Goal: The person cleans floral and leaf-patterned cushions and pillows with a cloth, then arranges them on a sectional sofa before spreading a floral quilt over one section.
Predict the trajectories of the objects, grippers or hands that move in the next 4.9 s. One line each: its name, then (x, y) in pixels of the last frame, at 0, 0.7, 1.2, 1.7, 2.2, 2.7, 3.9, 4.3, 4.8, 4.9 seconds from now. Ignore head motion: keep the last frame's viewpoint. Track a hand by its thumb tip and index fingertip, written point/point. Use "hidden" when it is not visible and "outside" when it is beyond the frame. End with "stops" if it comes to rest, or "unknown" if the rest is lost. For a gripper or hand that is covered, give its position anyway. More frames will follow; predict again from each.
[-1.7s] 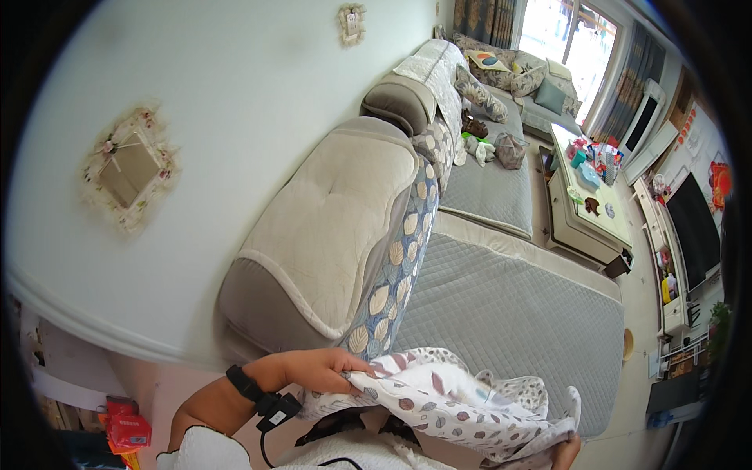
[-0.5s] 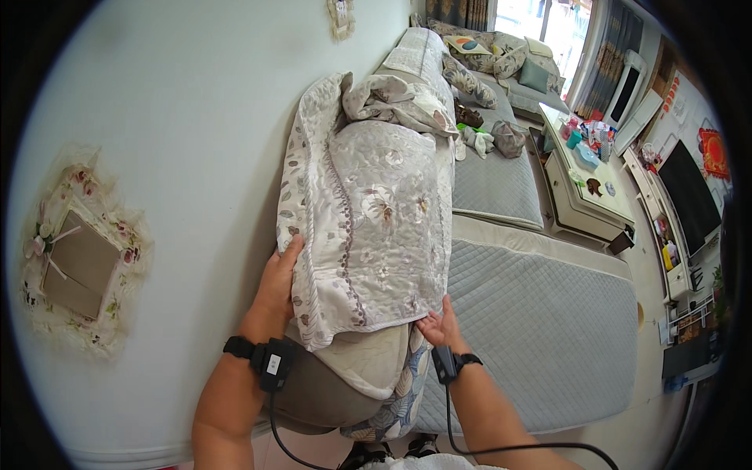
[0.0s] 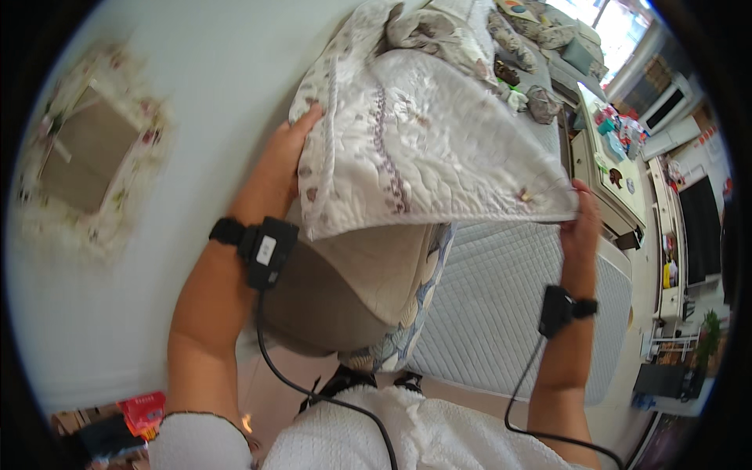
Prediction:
floral quilted sofa cover: (417, 129) (393, 216) (367, 247) (356, 302) (351, 286) (369, 274) (382, 235) (402, 206) (413, 186) (409, 182)
left hand: (323, 108)/(334, 117) (281, 294)/(243, 263) (267, 301)/(248, 262) (239, 329)/(249, 296) (217, 313)/(225, 288) (225, 301)/(241, 292) (254, 287)/(253, 292) (259, 295)/(257, 286) (350, 144)/(342, 150) (329, 125)/(325, 133)
right hand: (582, 196)/(574, 188) (435, 377)/(424, 382) (476, 346)/(467, 335) (436, 413)/(431, 401) (392, 395)/(389, 390) (405, 371)/(376, 379) (418, 371)/(409, 367) (410, 370)/(403, 373) (420, 325)/(423, 324) (408, 326)/(414, 321)

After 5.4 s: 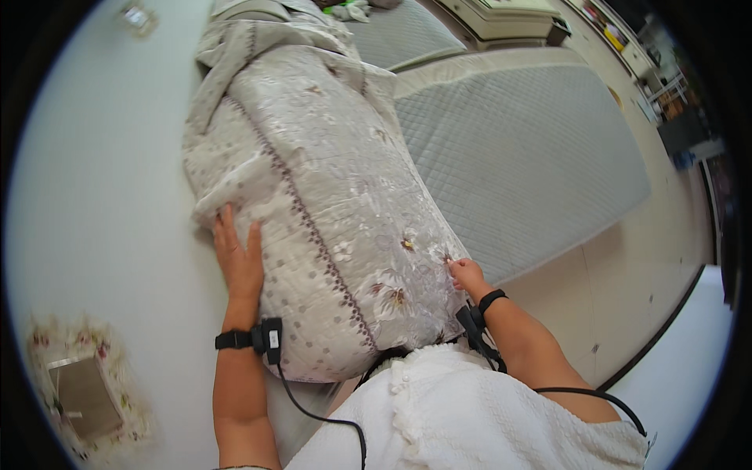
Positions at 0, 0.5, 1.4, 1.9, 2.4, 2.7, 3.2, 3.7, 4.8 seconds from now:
floral quilted sofa cover: (323, 182) (334, 176) (342, 192) (354, 184) (329, 192) (303, 205) (288, 219) (303, 237) (345, 265)
left hand: (261, 223)/(231, 202) (246, 233)/(233, 214) (246, 232)/(229, 206) (250, 230)/(234, 201) (259, 246)/(239, 222) (291, 307)/(249, 297) (293, 367)/(298, 365) (284, 358)/(285, 357) (418, 344)/(430, 316)
right hand: (445, 265)/(447, 271) (428, 248)/(431, 256) (456, 278)/(456, 280) (491, 288)/(490, 295) (469, 287)/(474, 274) (428, 294)/(430, 266) (404, 338)/(417, 308) (413, 344)/(427, 327) (506, 289)/(506, 292)

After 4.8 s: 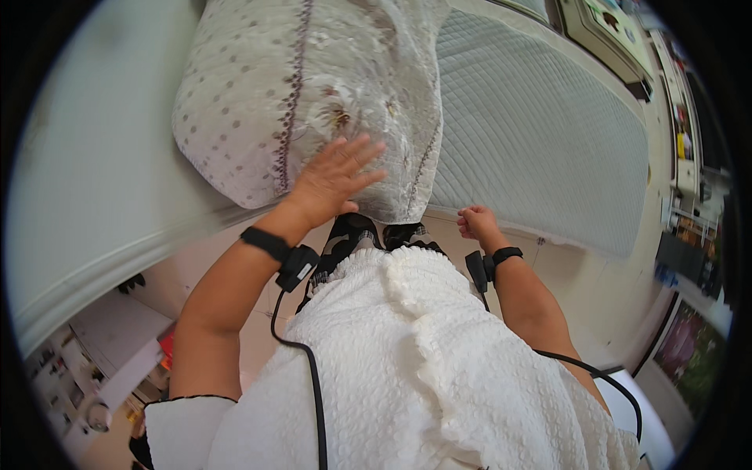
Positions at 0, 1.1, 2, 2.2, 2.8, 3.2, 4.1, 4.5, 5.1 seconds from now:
floral quilted sofa cover: (323, 70) (332, 58) (301, 33) (304, 29) (314, 52) (321, 81) (322, 47) (346, 17) (346, 17)
left hand: (352, 195)/(380, 165) (351, 171)/(369, 168) (315, 213)/(323, 193) (223, 150)/(264, 136) (179, 134)/(192, 118) (183, 157)/(178, 150) (199, 175)/(193, 149) (240, 171)/(225, 144) (437, 244)/(439, 237)
right hand: (464, 210)/(462, 213) (416, 240)/(400, 243) (478, 115)/(463, 111) (494, 111)/(481, 109) (477, 177)/(466, 169) (393, 241)/(391, 241) (444, 268)/(440, 271) (454, 300)/(452, 297) outside

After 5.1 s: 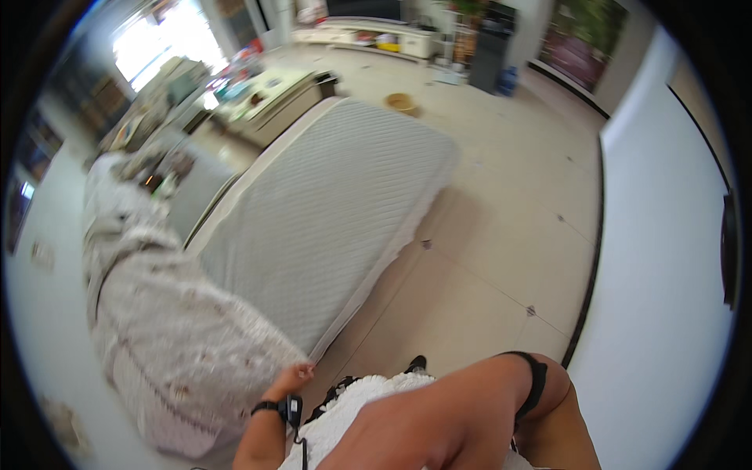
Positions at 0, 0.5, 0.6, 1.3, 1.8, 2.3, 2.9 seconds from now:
left hand: (310, 373)/(312, 368) (341, 323)/(341, 324) (361, 279)/(360, 283) (433, 182)/(432, 186) (442, 110)/(439, 113) (410, 130)/(408, 134) (356, 97)/(357, 101)
right hand: outside (600, 110)/(602, 111) (584, 78)/(585, 75) (531, 130)/(529, 132) (504, 112)/(504, 114) (430, 71)/(429, 74) (363, 57)/(361, 60)

